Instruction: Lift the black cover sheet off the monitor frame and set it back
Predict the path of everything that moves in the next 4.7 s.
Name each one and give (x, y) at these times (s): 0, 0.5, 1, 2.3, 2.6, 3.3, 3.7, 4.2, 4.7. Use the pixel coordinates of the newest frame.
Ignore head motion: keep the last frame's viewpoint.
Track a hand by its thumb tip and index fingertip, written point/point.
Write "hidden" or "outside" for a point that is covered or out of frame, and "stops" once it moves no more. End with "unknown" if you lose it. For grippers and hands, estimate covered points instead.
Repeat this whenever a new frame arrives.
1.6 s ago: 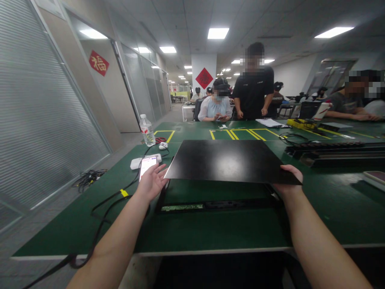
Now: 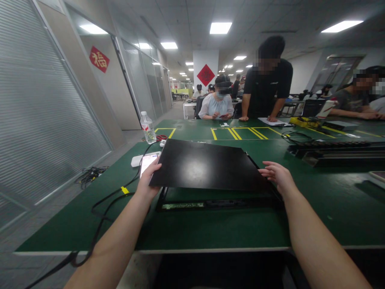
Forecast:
black cover sheet: (208, 165) (209, 166) (211, 169) (212, 170) (213, 170) stops
left hand: (163, 165)/(165, 153) (165, 167)/(167, 157) (167, 170)/(168, 161) (169, 171)/(167, 162) (170, 171)/(169, 162) (174, 172)/(176, 163) (174, 173)/(175, 164) (173, 173)/(172, 167) (173, 173)/(172, 168)
right hand: (264, 169)/(263, 163) (265, 169)/(263, 166) (265, 169)/(264, 167) (265, 169)/(264, 168) (266, 168)/(265, 168) (266, 170)/(265, 170) (264, 171)/(263, 172) (263, 173)/(262, 174) (263, 173)/(262, 175)

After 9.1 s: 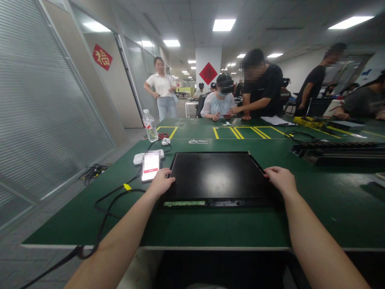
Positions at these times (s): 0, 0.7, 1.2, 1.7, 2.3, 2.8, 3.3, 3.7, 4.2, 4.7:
left hand: (173, 178)/(176, 177) (173, 179)/(174, 177) (171, 179)/(173, 171) (168, 178)/(169, 178) (169, 174)/(172, 175) (172, 171)/(171, 164) (171, 169)/(171, 163) (172, 169)/(173, 163) (174, 168)/(171, 163) (175, 169)/(169, 164)

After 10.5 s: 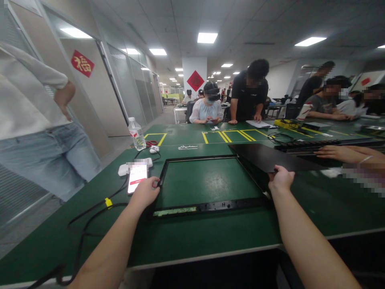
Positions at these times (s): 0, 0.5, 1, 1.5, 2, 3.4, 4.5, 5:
black cover sheet: (274, 157) (271, 157) (269, 157) (252, 158) (234, 158) (195, 169) (199, 172) (203, 172)
left hand: (158, 188)/(160, 183) (158, 190)/(161, 184) (158, 187)/(161, 183) (161, 185)/(164, 182) (157, 169)/(155, 167) (143, 170)/(145, 165) (153, 173)/(152, 165) (158, 173)/(157, 167)

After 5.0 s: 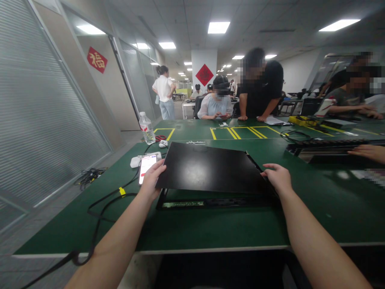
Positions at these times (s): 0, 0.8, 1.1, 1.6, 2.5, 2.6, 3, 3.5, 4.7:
left hand: (167, 166)/(166, 160) (170, 168)/(168, 163) (171, 168)/(170, 163) (172, 170)/(170, 164) (173, 172)/(172, 166) (173, 172)/(173, 167) (172, 171)/(173, 166) stops

